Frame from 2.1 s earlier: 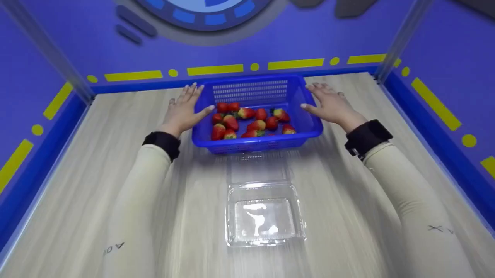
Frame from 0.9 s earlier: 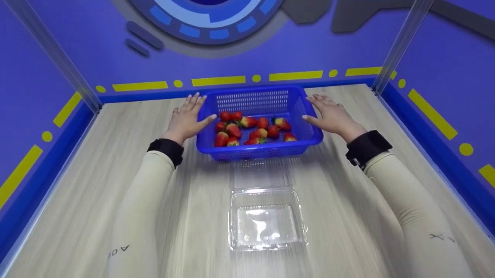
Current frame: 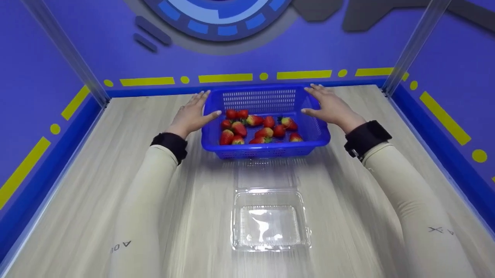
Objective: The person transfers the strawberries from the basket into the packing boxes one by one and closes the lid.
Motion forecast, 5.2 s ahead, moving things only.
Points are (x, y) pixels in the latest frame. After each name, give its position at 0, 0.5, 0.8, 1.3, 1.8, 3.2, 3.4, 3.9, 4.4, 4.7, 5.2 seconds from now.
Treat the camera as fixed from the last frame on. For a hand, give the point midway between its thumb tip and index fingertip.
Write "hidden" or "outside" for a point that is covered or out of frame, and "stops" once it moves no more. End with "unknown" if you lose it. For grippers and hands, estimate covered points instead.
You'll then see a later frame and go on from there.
red and yellow strawberry: (288, 123) (288, 123) (288, 123) (288, 123) (289, 123) (287, 113) (286, 107) (284, 118) (291, 164) (289, 191) (283, 217)
left hand: (217, 105) (206, 116) (208, 122) (211, 129) (210, 128) (206, 120) (201, 112) (217, 148) (220, 184) (228, 201) (236, 216)
right hand: (306, 103) (290, 99) (284, 105) (285, 115) (287, 122) (285, 115) (282, 109) (281, 123) (288, 169) (284, 194) (279, 219)

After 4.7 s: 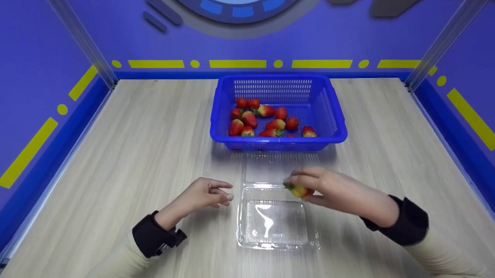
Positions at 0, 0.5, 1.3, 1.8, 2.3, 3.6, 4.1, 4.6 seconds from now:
red and yellow strawberry: (301, 190) (292, 215) (289, 222) (289, 222) (290, 222) stops
left hand: (235, 194) (243, 211) (246, 219) (247, 218) (247, 214) (221, 106) (216, 89) (215, 102)
right hand: (296, 193) (287, 217) (286, 223) (288, 223) (289, 223) (299, 114) (291, 94) (292, 105)

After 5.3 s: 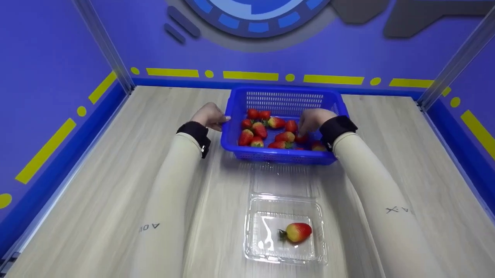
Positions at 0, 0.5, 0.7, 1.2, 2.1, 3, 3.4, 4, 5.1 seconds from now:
round red fruit with thin stem: (302, 137) (302, 138) (302, 138) (303, 136) (316, 117) (304, 231) (300, 243) (298, 245) (289, 240)
left hand: (231, 124) (231, 124) (231, 124) (231, 124) (244, 121) (242, 217) (245, 227) (251, 235) (248, 227)
right hand: (305, 138) (304, 140) (304, 140) (308, 139) (316, 123) (304, 233) (301, 247) (302, 248) (300, 229)

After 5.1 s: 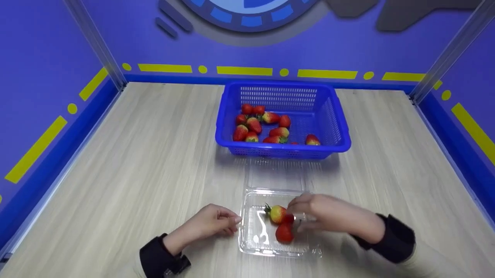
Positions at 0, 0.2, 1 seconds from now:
left hand: (243, 222) (233, 197) (224, 83)
right hand: (295, 222) (300, 183) (301, 71)

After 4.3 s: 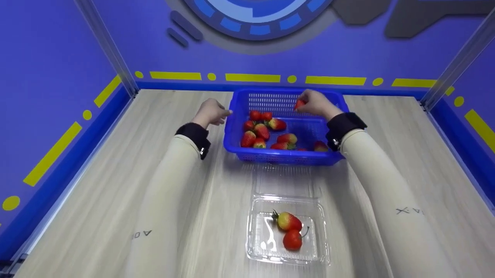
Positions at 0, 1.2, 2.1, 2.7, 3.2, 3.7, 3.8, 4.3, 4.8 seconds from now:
round red fruit with thin stem: (301, 104) (308, 146) (308, 240) (307, 241) (303, 243) (299, 240) stops
left hand: (231, 115) (247, 139) (248, 205) (253, 223) (253, 225) (253, 224) (253, 222) (244, 167) (235, 102)
right hand: (300, 109) (306, 151) (307, 246) (307, 249) (306, 248) (301, 246) (302, 245) (310, 164) (316, 105)

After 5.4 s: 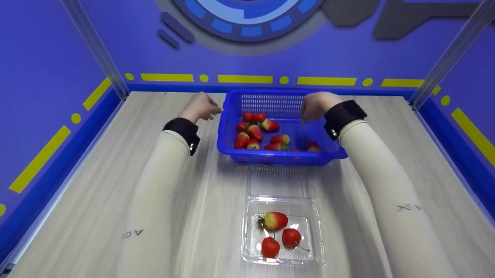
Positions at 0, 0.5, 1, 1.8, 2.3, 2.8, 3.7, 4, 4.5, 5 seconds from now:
red strawberry with green leaves: (313, 147) (313, 147) (315, 148) (309, 136) (307, 116) (308, 139) (299, 216) (296, 221) (292, 227) (289, 227)
left hand: (223, 113) (227, 123) (228, 126) (227, 123) (227, 100) (230, 120) (244, 185) (248, 198) (250, 211) (252, 214)
right hand: (307, 126) (313, 138) (313, 149) (309, 141) (305, 121) (304, 144) (296, 219) (293, 225) (291, 230) (289, 229)

